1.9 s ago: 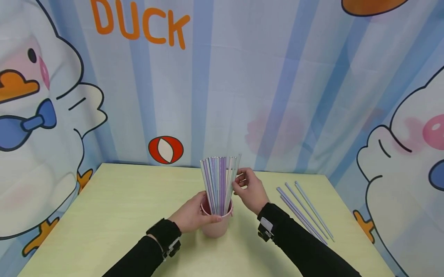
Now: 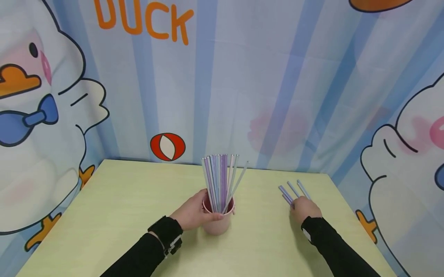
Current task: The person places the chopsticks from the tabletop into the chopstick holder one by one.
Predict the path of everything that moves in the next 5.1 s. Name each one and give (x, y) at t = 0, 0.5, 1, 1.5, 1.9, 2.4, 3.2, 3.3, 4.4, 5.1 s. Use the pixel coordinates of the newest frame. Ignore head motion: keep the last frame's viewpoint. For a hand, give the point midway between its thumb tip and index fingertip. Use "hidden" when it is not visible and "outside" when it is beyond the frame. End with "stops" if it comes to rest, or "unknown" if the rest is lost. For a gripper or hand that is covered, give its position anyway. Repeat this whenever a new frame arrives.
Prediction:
purple chopstick: (304, 218) (301, 219) (296, 219) (292, 216) (281, 196) (264, 176) (244, 171) (244, 173) (235, 191) (233, 192)
right hand: (286, 204) (283, 204) (278, 203) (274, 192) (271, 171) (265, 150) (251, 149) (250, 151) (241, 171) (254, 183)

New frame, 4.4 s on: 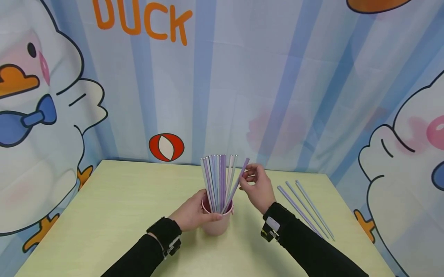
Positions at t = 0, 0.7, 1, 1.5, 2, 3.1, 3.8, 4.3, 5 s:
light blue chopstick: (300, 213) (300, 213) (300, 213) (300, 213) (300, 212) (290, 214) (277, 196) (263, 174) (250, 167)
right hand: (240, 171) (253, 183) (271, 188) (284, 198) (284, 200) (274, 200) (267, 175) (263, 159) (256, 151)

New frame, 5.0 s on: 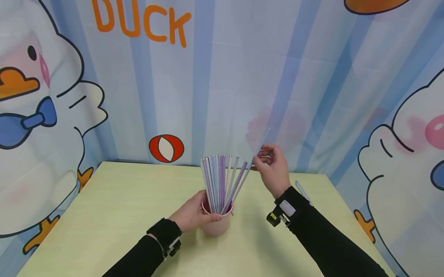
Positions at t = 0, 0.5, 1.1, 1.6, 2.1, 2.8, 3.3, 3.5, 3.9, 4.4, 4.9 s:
light blue chopstick: (250, 168) (244, 177) (238, 185) (235, 192) stops
purple chopstick: (302, 213) (302, 213) (302, 213) (302, 213) (302, 213) (302, 213) (302, 213) (302, 213) (301, 214) (291, 222) (285, 219)
right hand: (255, 152) (248, 161) (241, 171) (238, 178) (244, 184) (275, 191) (282, 197) (283, 199) (284, 201) (276, 203) (269, 204)

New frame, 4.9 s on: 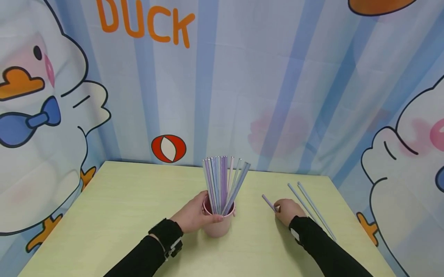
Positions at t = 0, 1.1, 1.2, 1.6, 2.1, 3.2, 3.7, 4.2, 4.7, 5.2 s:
purple chopstick: (287, 221) (264, 195) (264, 189) (259, 173) (250, 168) (239, 189) stops
right hand: (271, 205) (262, 169) (263, 165) (262, 154) (254, 151) (242, 176) (242, 180) (258, 184) (282, 191) (291, 198)

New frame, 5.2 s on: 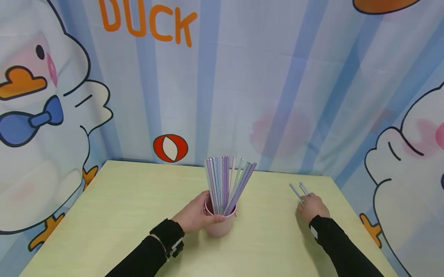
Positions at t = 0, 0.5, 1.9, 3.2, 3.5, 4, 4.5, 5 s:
light blue chopstick: (311, 211) (310, 211) (287, 216) (261, 172) (258, 169) (252, 175) (245, 188) (241, 197)
right hand: (293, 198) (294, 201) (271, 194) (265, 156) (262, 155) (255, 161) (249, 172) (246, 179)

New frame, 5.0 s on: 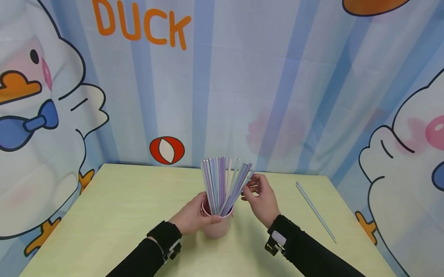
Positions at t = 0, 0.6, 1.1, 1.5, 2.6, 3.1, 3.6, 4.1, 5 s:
pale green chopstick: (315, 212) (315, 212) (315, 212) (315, 212) (310, 215) (302, 220) (293, 215) (279, 195) (255, 173)
right hand: (243, 179) (255, 186) (281, 189) (300, 199) (296, 204) (286, 204) (279, 196) (273, 180) (257, 163)

